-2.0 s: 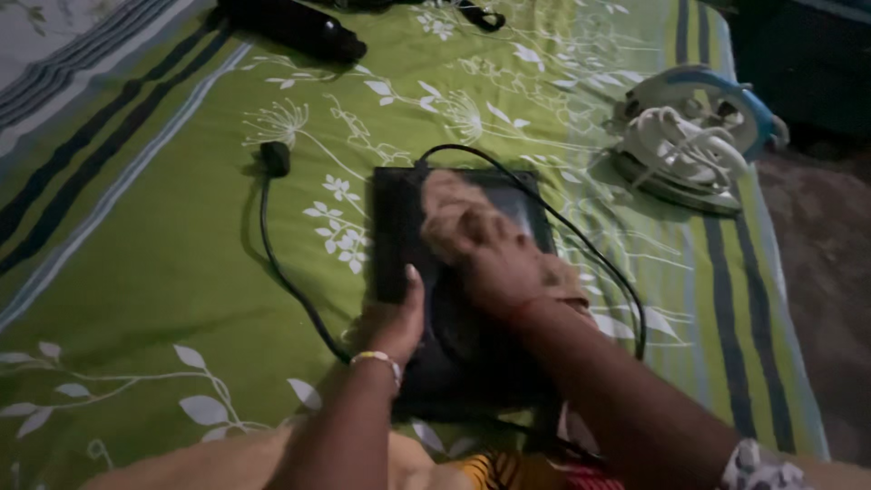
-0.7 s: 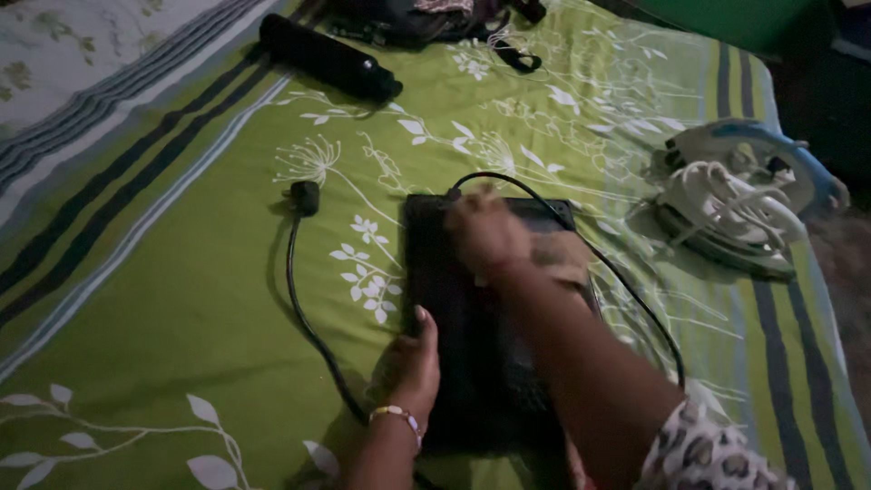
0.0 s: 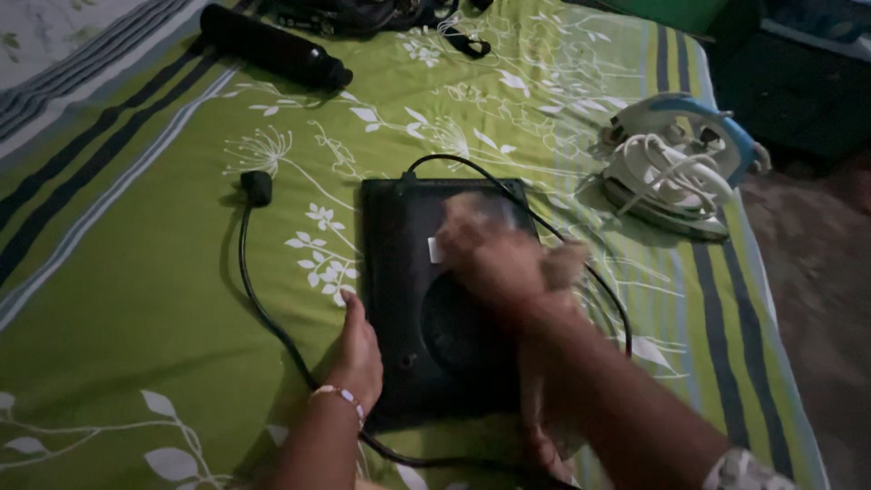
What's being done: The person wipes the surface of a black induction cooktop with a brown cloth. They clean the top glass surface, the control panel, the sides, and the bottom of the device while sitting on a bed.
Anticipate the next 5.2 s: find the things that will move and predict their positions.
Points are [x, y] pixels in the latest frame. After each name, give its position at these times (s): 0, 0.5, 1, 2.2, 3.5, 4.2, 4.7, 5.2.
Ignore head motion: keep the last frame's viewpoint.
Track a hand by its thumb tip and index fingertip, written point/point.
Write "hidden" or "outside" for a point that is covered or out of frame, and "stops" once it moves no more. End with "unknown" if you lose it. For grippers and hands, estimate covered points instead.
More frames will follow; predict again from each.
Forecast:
black induction cooktop: [449, 299] [451, 288] [455, 286] [454, 268] [513, 222] [483, 299] [503, 310] [487, 318]
brown cloth: [524, 265] [578, 399] [578, 431] [545, 400] [584, 423] [692, 330] [503, 336] [548, 244]
left hand: [343, 293]/[364, 315] [354, 283]/[368, 312] [362, 278]/[366, 307] [367, 272]/[392, 271] [496, 287]/[488, 243] [591, 412]/[581, 357] [459, 434]/[444, 395] [407, 427]/[391, 336]
right hand: [454, 261]/[452, 237] [551, 307]/[559, 314] [483, 390]/[510, 352] [450, 455]/[440, 388] [463, 367]/[454, 322] [702, 274]/[705, 230] [505, 345]/[510, 277] [511, 252]/[514, 224]

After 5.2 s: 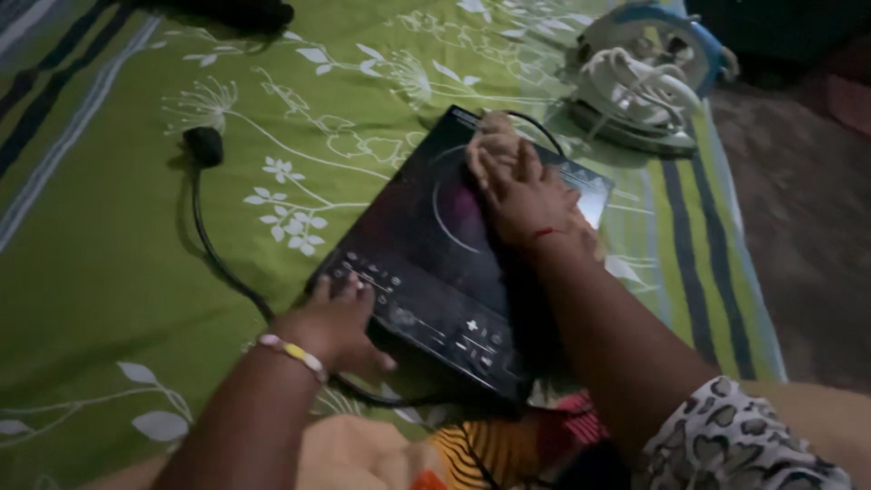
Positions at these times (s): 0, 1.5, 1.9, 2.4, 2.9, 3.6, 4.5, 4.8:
black induction cooktop: [460, 256] [484, 254] [484, 254] [469, 267] [470, 244] [479, 261] [466, 263] [470, 246]
brown cloth: [517, 177] [492, 246] [467, 273] [484, 198] [448, 273] [474, 235] [551, 233] [478, 303]
left hand: [387, 366]/[365, 283] [417, 225]/[425, 197] [405, 271]/[360, 211] [357, 305]/[315, 254] [334, 287]/[323, 278] [337, 266]/[308, 243] [353, 283]/[342, 275] [348, 282]/[333, 275]
right hand: [480, 187]/[481, 159] [544, 286]/[535, 234] [456, 259]/[474, 157] [432, 188]/[449, 138] [374, 335]/[350, 280] [398, 229]/[394, 193] [534, 231]/[545, 189] [439, 333]/[436, 273]

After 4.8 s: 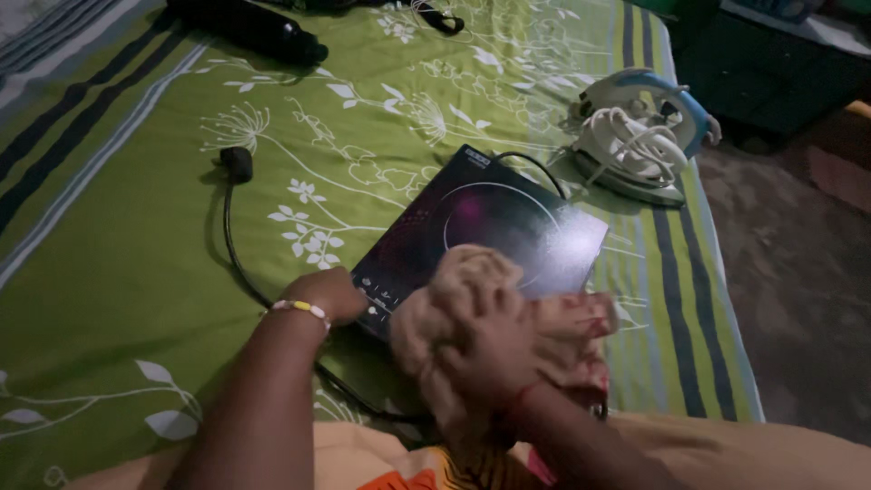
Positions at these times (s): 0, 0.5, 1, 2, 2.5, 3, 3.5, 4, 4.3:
brown cloth: [483, 327] [459, 321] [446, 282] [438, 320] [551, 387] [536, 405] [564, 410] [546, 371] [528, 342]
black power cord with plug: [237, 165] [237, 165] [237, 165] [285, 203] [520, 305] [552, 292] [513, 321] [478, 283] [447, 258]
left hand: [359, 300]/[344, 292] [370, 296]/[343, 284] [380, 277]/[347, 268] [293, 187]/[303, 190] [500, 288]/[498, 248] [484, 289]/[471, 336] [530, 379]/[513, 344] [493, 328]/[466, 278] [473, 291]/[431, 235]
right hand: [444, 353]/[445, 296] [535, 282]/[534, 265] [419, 225]/[468, 175] [428, 298]/[426, 262] [565, 351]/[589, 240] [520, 332]/[523, 312] [525, 372]/[524, 324] [522, 346]/[533, 274] [548, 314]/[567, 291]

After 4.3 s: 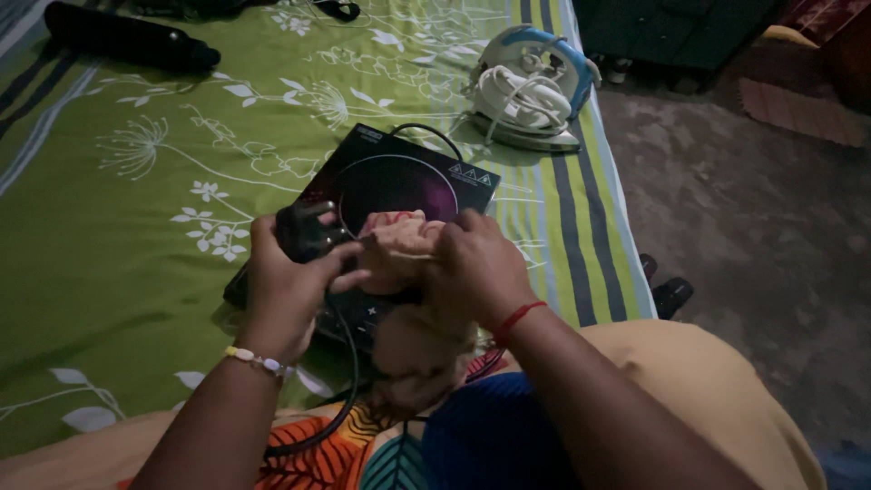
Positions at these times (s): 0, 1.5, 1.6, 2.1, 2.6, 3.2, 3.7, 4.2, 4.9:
brown cloth: [415, 299] [428, 320] [415, 328] [443, 321] [422, 275] [413, 293] [428, 273] [420, 286] [426, 295]
black power cord with plug: [308, 231] [399, 285] [387, 293] [412, 285] [358, 273] [372, 274] [361, 249] [401, 280] [403, 284]
left hand: [344, 259]/[302, 215] [411, 314]/[394, 266] [406, 311]/[394, 277] [430, 316]/[413, 260] [392, 283]/[395, 250] [392, 279]/[398, 263] [391, 276]/[376, 230] [416, 310]/[414, 263] [423, 304]/[423, 266]
right hand: [428, 271]/[446, 249] [412, 230]/[432, 225] [383, 263]/[406, 238] [435, 216]/[454, 220] [371, 262]/[368, 230] [381, 257]/[381, 219] [438, 211]/[446, 184] [405, 244]/[409, 212] [419, 234]/[413, 207]

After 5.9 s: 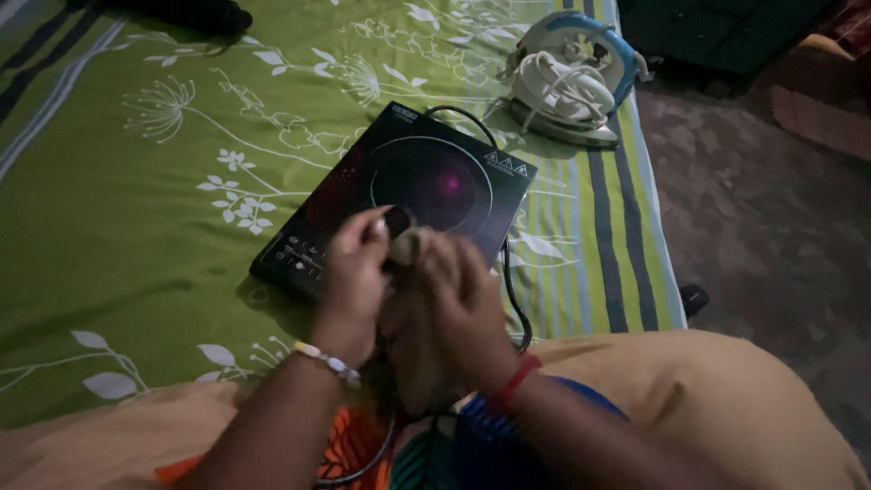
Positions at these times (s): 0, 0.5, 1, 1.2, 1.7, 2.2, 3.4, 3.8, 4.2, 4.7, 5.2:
brown cloth: [425, 313] [440, 276] [420, 303] [425, 265] [389, 307] [404, 296] [399, 325] [479, 243] [445, 251] [424, 251] [427, 239]
black power cord with plug: [393, 227] [406, 249] [380, 253] [323, 236] [341, 231] [352, 190] [35, 201] [79, 188] [340, 208] [318, 218] [296, 229]
left hand: [382, 220]/[392, 205] [396, 211]/[410, 220] [320, 186]/[366, 218] [249, 192]/[297, 209] [242, 185]/[274, 190] [389, 180]/[361, 181] unknown
right hand: [423, 265]/[417, 243] [457, 213]/[455, 178] [438, 254]/[425, 209] [493, 206]/[456, 166] [365, 275]/[371, 230] [380, 288]/[402, 210] [406, 318]/[384, 288] [486, 214]/[476, 184] [446, 234]/[441, 195] [423, 267]/[417, 209] [423, 256]/[429, 207]

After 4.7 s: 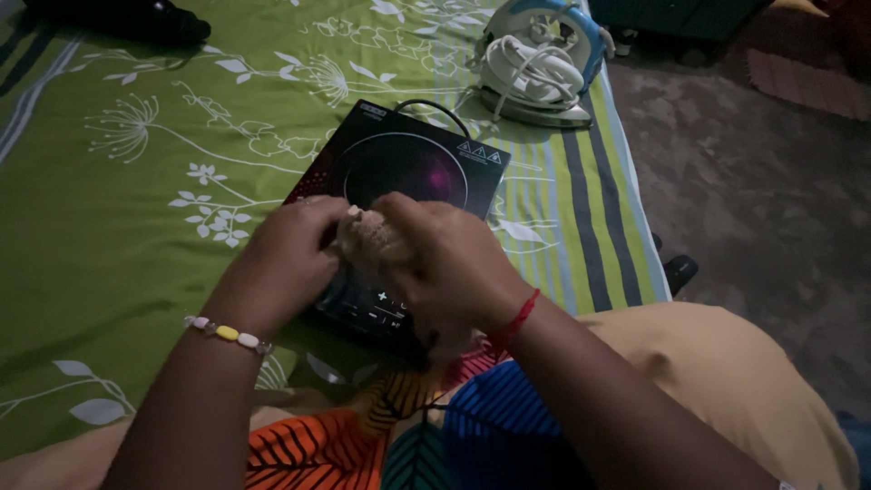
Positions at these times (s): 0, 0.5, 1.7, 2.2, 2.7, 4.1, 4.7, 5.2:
brown cloth: [388, 252] [392, 239] [496, 235] [503, 246] [505, 254] [501, 256] [500, 264] [493, 271]
black power cord with plug: [275, 229] [253, 242] [278, 363] [342, 349] [346, 385] [340, 341] [361, 239] [374, 251]
left hand: [343, 250]/[351, 230] [248, 191]/[241, 183] [292, 209]/[270, 200] [409, 210]/[374, 234] [398, 214]/[366, 206] [408, 240]/[378, 237] [412, 248]/[374, 253] [429, 287]/[374, 249]
right hand: [388, 268]/[376, 210] [390, 256]/[390, 206] [447, 234]/[442, 206] [408, 256]/[406, 213] [414, 255]/[411, 215] [414, 271]/[405, 211] [411, 281]/[397, 241] [398, 274]/[397, 233]

